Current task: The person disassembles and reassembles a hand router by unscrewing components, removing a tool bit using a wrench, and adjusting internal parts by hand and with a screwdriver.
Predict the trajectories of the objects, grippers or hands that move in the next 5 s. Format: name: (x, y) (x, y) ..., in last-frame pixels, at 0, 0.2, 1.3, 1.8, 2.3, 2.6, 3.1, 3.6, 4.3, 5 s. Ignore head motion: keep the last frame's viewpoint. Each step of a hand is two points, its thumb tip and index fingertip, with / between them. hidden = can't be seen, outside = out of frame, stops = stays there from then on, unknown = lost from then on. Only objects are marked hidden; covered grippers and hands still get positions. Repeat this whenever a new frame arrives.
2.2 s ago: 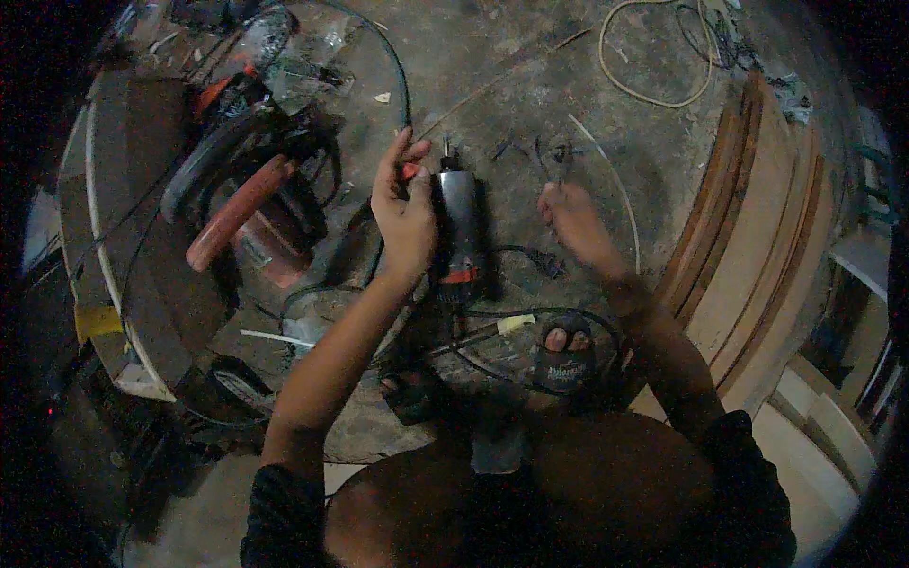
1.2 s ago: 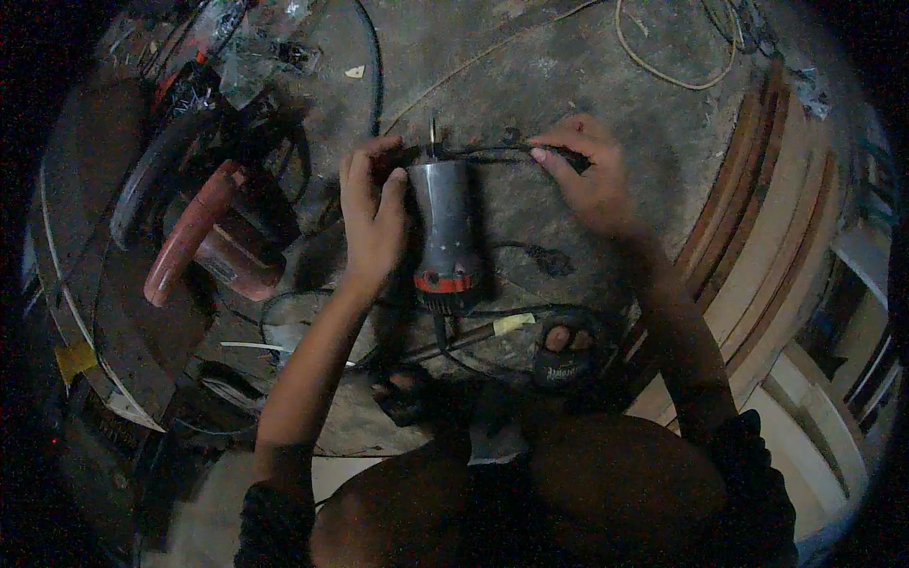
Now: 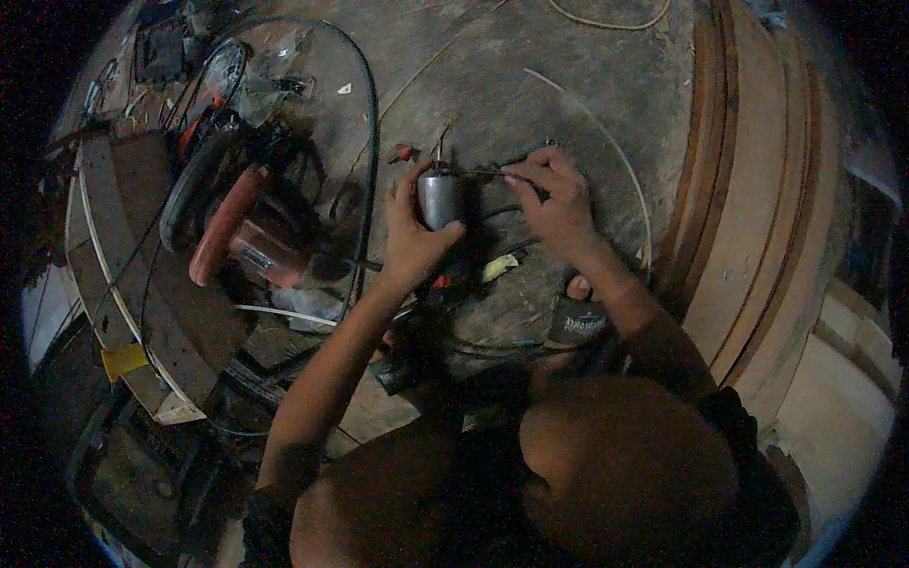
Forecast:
dark open-ended wrench: (490, 170) (485, 170) (489, 150) stops
small silver combination wrench: hidden hidden hidden (476, 169) (464, 174) (458, 176) (471, 187) (459, 183) (455, 172) (493, 183)
left hand: (454, 226)/(428, 162) (451, 225)/(423, 165) (460, 217)/(436, 158) (458, 219)/(437, 158) (459, 222)/(419, 148) (455, 226)/(423, 164) (453, 233)/(422, 168) (450, 233)/(406, 162) (457, 227)/(424, 168) (454, 223)/(422, 162)
right hand: (514, 183)/(509, 168) (514, 177)/(509, 164) (507, 161)/(506, 136) (491, 169)/(489, 154) (459, 179)/(465, 171) (473, 184)/(474, 175) (496, 192)/(478, 181) (478, 192)/(467, 179) (483, 184)/(466, 170) (523, 186)/(510, 181)

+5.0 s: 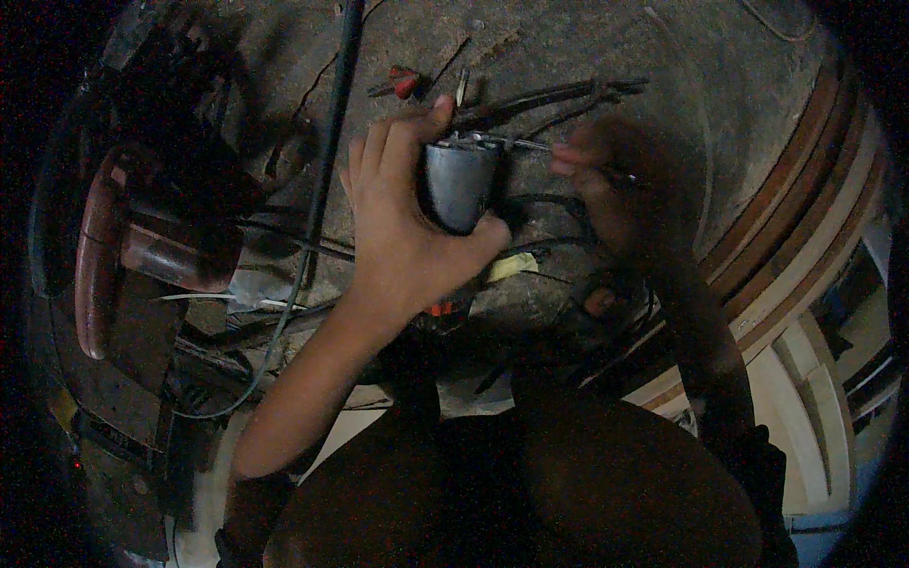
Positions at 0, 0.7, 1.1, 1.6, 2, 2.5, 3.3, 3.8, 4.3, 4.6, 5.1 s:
silver and black hand router: (457, 213) (457, 210) (471, 200) (483, 217) (478, 214) (481, 209) (481, 204) (484, 205) (482, 206) (482, 210) (478, 192)
dark open-ended wrench: (551, 95) (551, 95) (537, 113) (542, 128) (542, 136) (523, 141) (548, 147) (566, 140) (554, 144) (546, 134) (526, 145)
left hand: (480, 211)/(448, 104) (475, 211)/(439, 104) (497, 223)/(520, 145) (510, 215)/(503, 140) (501, 204)/(482, 144) (501, 199)/(480, 142) (497, 198)/(485, 147) (500, 196)/(491, 143) (500, 193)/(486, 144) (502, 194)/(488, 141) (488, 206)/(472, 134)
right hand: (584, 167)/(570, 157) (533, 130)/(543, 73) (538, 128)/(517, 100) (569, 134)/(526, 108) (591, 156)/(560, 139) (536, 143)/(524, 133) (534, 143)/(522, 137) (545, 136)/(543, 132) (558, 148)/(548, 134) (555, 144)/(557, 109) (534, 205)/(524, 152)

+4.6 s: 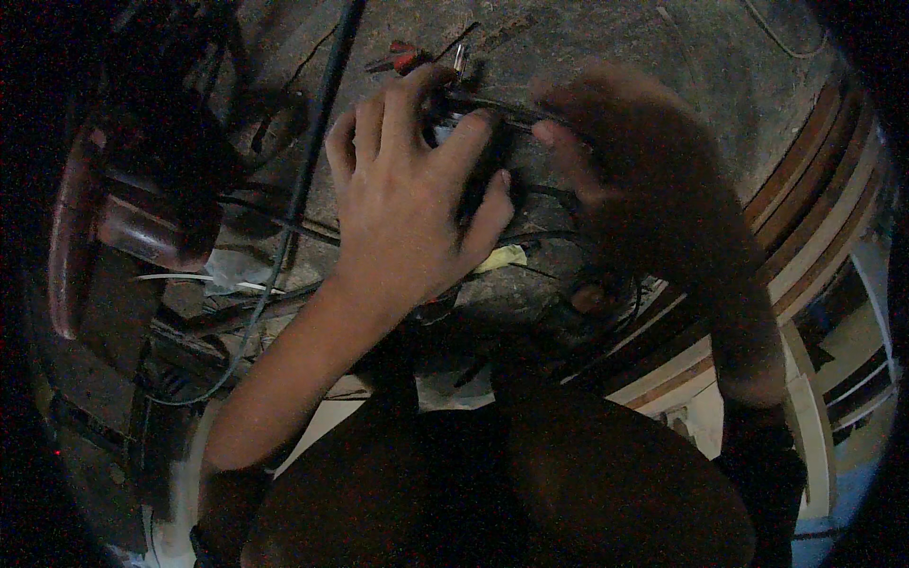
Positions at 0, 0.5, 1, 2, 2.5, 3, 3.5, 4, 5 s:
silver and black hand router: (472, 196) (468, 177) (480, 139) (455, 166) (429, 164) (429, 165) (436, 150) (441, 149) (443, 286)
dark open-ended wrench: (543, 119) (522, 133) (521, 120) (519, 97) stops
left hand: (494, 180)/(481, 123) (478, 192)/(464, 115) (483, 158)/(459, 33) (483, 155)/(411, 80) (463, 136)/(391, 83) (458, 142)/(402, 91) (467, 133)/(406, 87) (472, 126)/(419, 78) (477, 272)/(433, 214)
right hand: (552, 130)/(555, 94) (527, 194)/(519, 139) (519, 131)/(507, 96) (507, 76)/(517, 51) (404, 60)/(426, 64) (412, 56)/(421, 57) (416, 37)/(435, 52) (423, 40)/(426, 54) (453, 140)/(450, 148)

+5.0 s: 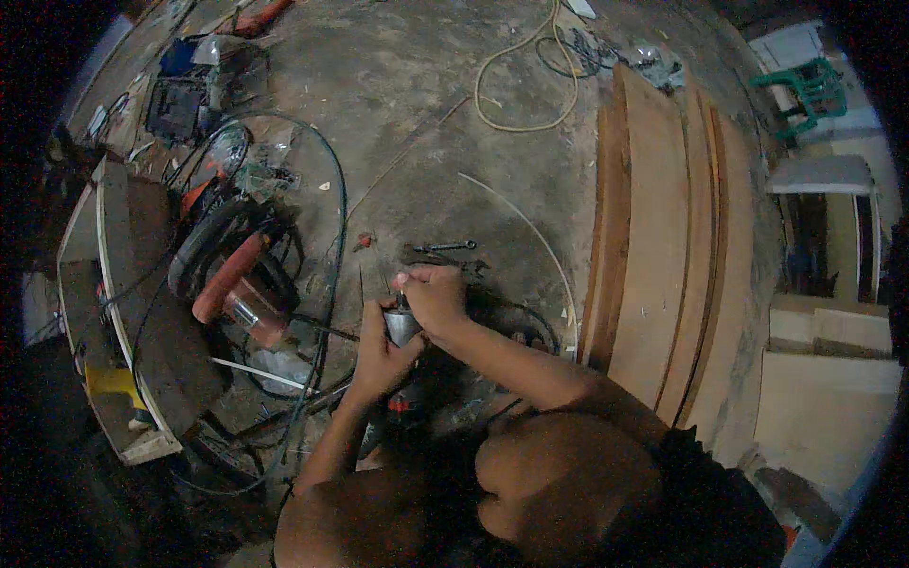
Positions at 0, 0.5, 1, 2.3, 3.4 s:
silver and black hand router: (403, 348) (406, 367) (358, 392) (375, 385) (399, 376)
left hand: (420, 336)/(394, 307) (421, 364)/(395, 323) (371, 360)/(345, 336) (387, 347)/(367, 329) (418, 353)/(390, 323)
right hand: (401, 277)/(401, 284) (404, 311)/(406, 313) (432, 270)/(434, 242) (438, 265)/(424, 251) (374, 292)/(390, 301)

